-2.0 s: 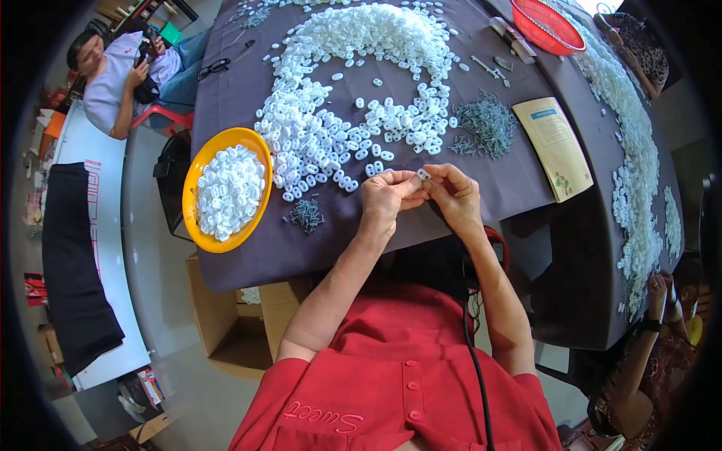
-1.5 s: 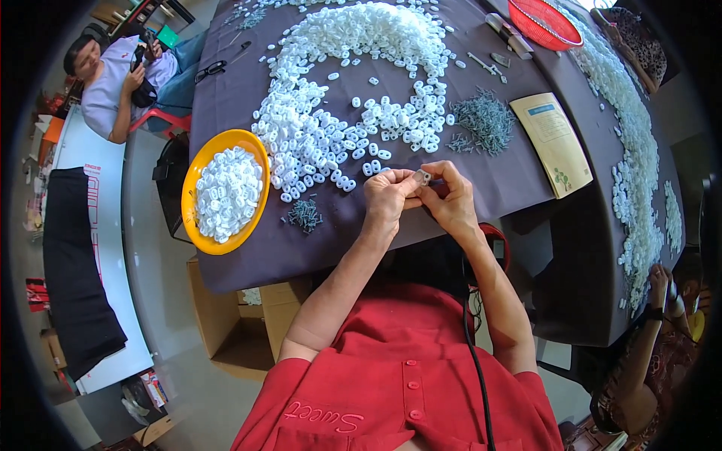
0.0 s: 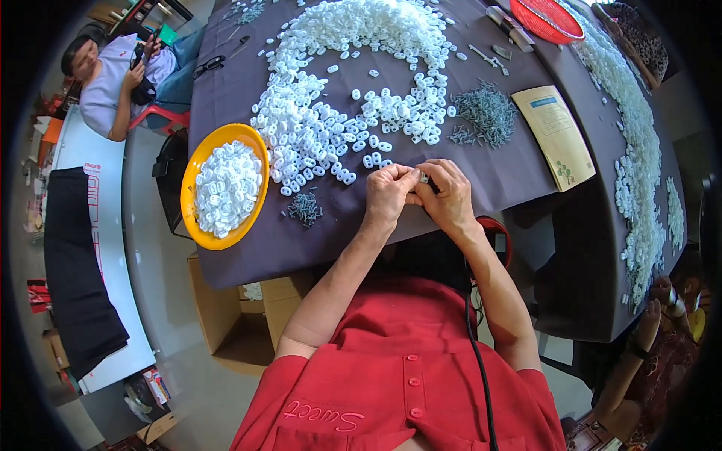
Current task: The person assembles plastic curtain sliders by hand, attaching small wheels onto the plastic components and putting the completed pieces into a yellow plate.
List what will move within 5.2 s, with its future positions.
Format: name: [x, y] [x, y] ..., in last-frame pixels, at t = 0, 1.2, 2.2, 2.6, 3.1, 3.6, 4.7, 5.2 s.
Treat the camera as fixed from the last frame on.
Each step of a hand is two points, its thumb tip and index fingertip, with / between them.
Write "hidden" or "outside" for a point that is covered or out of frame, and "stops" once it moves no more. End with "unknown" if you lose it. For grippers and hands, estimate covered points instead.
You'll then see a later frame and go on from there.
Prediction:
white oval plastic curtain slider: [423, 177] [363, 178] hidden hidden hidden hidden hidden hidden
white oval plastic curtain slider: hidden hidden hidden [382, 126] [416, 153] hidden hidden hidden
left hand: [416, 169]/[418, 173] [353, 171]/[359, 175] [360, 141]/[358, 138] [386, 132]/[379, 125] [414, 152]/[413, 150] [444, 163]/[444, 163] [439, 162]/[435, 162] [437, 161]/[438, 164]
right hand: [421, 180]/[423, 169] [464, 147]/[463, 143] [464, 145]/[464, 141] [460, 149]/[458, 144] [457, 154]/[457, 147] [452, 163]/[454, 155] [448, 166]/[450, 158] [463, 153]/[463, 144]

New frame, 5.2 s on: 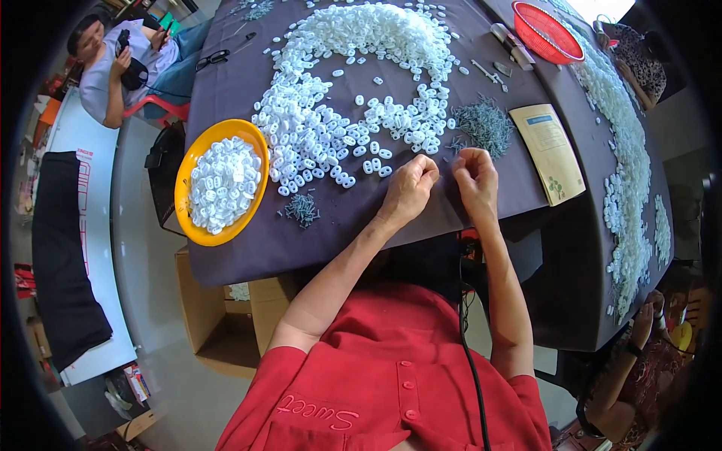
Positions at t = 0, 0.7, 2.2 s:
right hand: [460, 165]/[461, 156] [438, 171]/[435, 171] [434, 178]/[430, 177]

